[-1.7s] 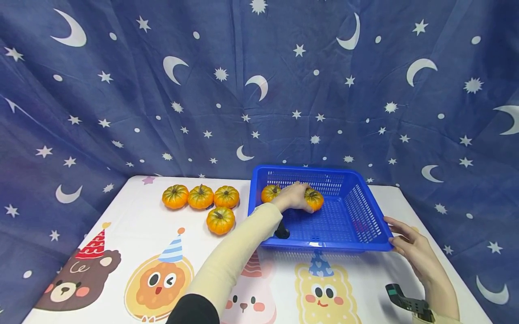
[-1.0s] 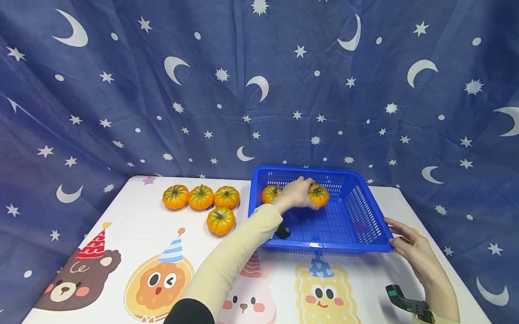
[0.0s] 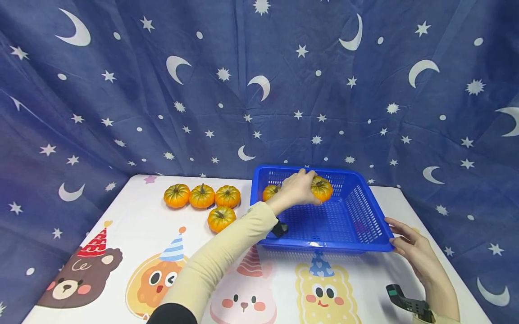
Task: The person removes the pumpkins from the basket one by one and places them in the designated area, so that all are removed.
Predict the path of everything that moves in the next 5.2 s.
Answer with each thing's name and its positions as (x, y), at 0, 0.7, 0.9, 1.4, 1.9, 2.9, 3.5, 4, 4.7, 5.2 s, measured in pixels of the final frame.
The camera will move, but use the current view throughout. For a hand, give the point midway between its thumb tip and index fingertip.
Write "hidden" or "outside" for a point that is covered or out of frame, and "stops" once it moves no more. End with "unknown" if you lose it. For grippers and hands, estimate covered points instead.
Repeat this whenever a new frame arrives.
small orange pumpkin: (320, 190) (316, 189) (314, 189) (307, 195) (300, 204) (279, 219) (262, 216) (240, 210) (217, 209) (207, 212)
left hand: (318, 190) (314, 189) (313, 190) (306, 197) (299, 204) (279, 217) (263, 216) (241, 208) (217, 209) (208, 211)

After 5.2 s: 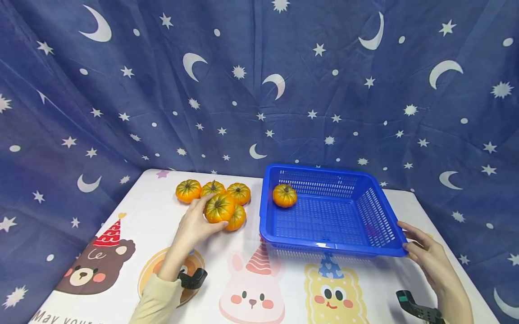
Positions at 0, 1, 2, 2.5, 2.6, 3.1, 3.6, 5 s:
small orange pumpkin: (219, 209) (201, 208) (203, 214) stops
left hand: (219, 207) (199, 206) (201, 213) (203, 212) (202, 212) (200, 212) (198, 208) (222, 184)

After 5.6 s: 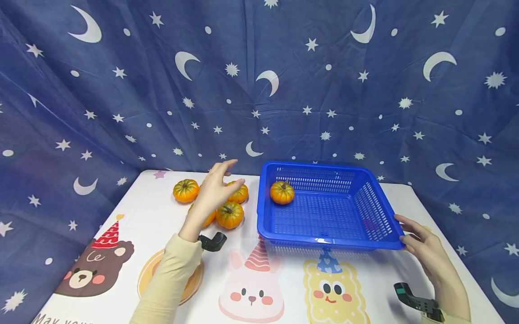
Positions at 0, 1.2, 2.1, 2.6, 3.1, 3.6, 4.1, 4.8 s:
small orange pumpkin: (281, 193) (281, 193) (281, 193) (281, 193) (288, 194) (293, 196) (296, 198) (297, 197)
left hand: (240, 171) (283, 159) (291, 172) (294, 180) (294, 187) (295, 192) (297, 196) (299, 195)

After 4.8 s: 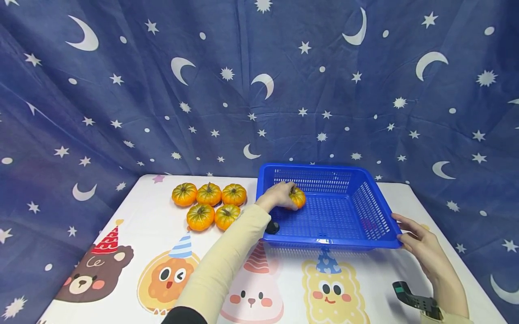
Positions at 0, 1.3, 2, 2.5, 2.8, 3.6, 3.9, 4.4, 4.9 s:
small orange pumpkin: (295, 198) (298, 185) (298, 177) (304, 179) (303, 183) (279, 195) (271, 196) (256, 200) (245, 204)
left hand: (296, 196) (298, 183) (299, 176) (304, 177) (304, 181) (281, 193) (272, 194) (258, 198) (246, 202)

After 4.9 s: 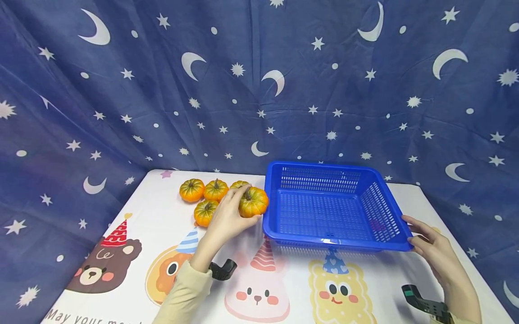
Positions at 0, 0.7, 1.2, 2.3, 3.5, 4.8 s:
small orange pumpkin: (253, 202) (241, 203) (226, 199) (198, 195) (183, 204) (182, 210)
left hand: (254, 200) (241, 201) (227, 196) (198, 192) (180, 203) (179, 207)

